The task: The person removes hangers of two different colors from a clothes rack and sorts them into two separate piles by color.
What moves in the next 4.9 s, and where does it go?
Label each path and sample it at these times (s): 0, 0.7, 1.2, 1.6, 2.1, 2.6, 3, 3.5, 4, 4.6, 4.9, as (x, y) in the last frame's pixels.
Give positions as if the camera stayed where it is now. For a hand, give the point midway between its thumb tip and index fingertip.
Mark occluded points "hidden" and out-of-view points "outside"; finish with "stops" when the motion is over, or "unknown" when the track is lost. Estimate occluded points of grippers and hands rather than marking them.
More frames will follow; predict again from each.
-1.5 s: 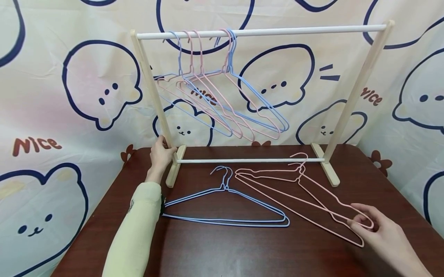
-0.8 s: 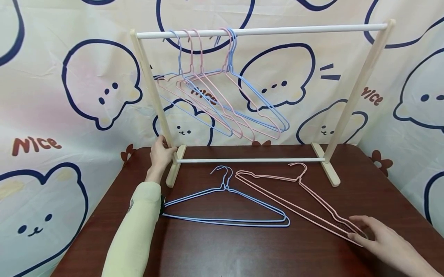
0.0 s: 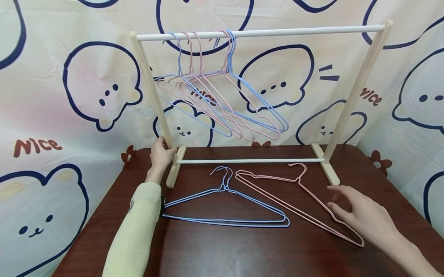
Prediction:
blue wire hanger: (239, 102) (239, 102) (239, 102) (239, 102) (239, 102) (239, 102) (240, 102) (248, 95) (268, 93) (277, 110) (272, 123)
right hand: (323, 196) (304, 166) (294, 150) (288, 130) (272, 120) (268, 121) (271, 121) (279, 121) (298, 126) (307, 143) (306, 154)

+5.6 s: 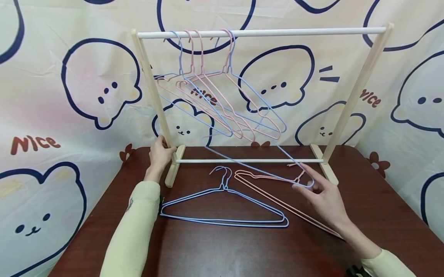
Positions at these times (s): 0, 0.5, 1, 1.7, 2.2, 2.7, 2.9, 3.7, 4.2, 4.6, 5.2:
blue wire hanger: (260, 152) (238, 178) (226, 195) (225, 203) stops
right hand: (293, 176) (277, 192) (269, 201) (269, 212) (271, 209) (274, 194) (276, 185) (282, 140) (278, 125) (272, 121) (273, 121)

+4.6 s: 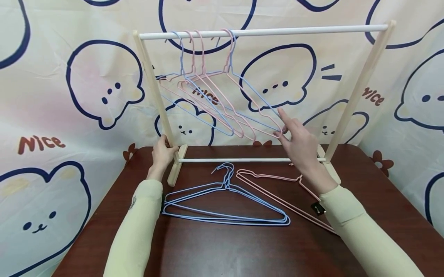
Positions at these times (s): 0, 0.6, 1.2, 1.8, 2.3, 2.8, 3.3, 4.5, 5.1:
blue wire hanger: (238, 102) (239, 101) (241, 101) (259, 97) (277, 102) (288, 96) (291, 95) (290, 117) (266, 151)
right hand: (273, 120) (273, 120) (276, 121) (293, 127) (308, 134) (319, 131) (322, 129) (329, 150) (308, 172)

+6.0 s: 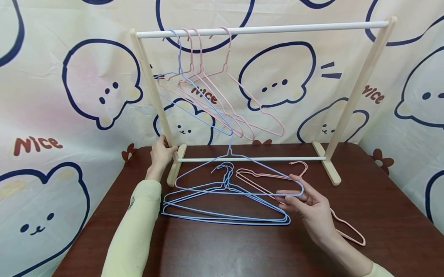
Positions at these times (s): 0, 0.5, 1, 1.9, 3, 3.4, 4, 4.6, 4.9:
blue wire hanger: (235, 177) (228, 190) (229, 192) (229, 201) stops
pink wire hanger: (233, 102) (233, 102) (233, 102) (233, 102) (233, 102) (233, 102) (238, 101) (250, 86) (264, 84)
right hand: (285, 184) (276, 191) (277, 197) (283, 205) (280, 129) (270, 122) (275, 121) (291, 116) (304, 117)

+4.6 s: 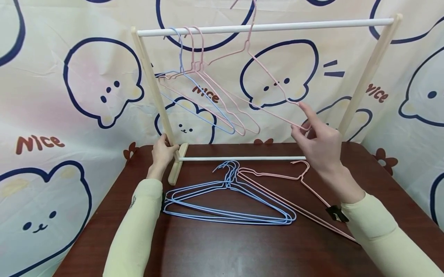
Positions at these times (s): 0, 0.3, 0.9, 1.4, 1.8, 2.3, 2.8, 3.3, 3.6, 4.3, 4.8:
pink wire hanger: (251, 85) (266, 83) (292, 102) (301, 133) (306, 153) (304, 172) (306, 185) (304, 193) (303, 195) (296, 200) (296, 200)
right hand: (293, 115) (307, 117) (336, 140) (349, 171) (355, 189) (349, 203) (352, 212) (352, 222) (350, 223) (339, 215) (303, 185)

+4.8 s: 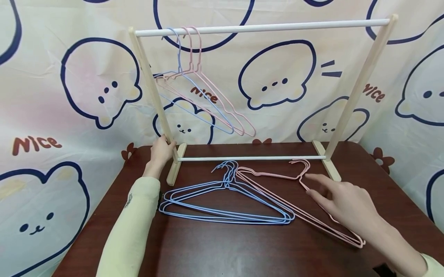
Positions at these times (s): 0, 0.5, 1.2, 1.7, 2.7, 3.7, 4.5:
pink wire hanger: (207, 102) (207, 102) (207, 102) (207, 102) (234, 84) (300, 116) (306, 166)
left hand: (168, 140) (168, 139) (168, 131) (168, 131) (168, 138) stops
right hand: (301, 184) (273, 154) (247, 129) (239, 124) (279, 113) (355, 152) (359, 200)

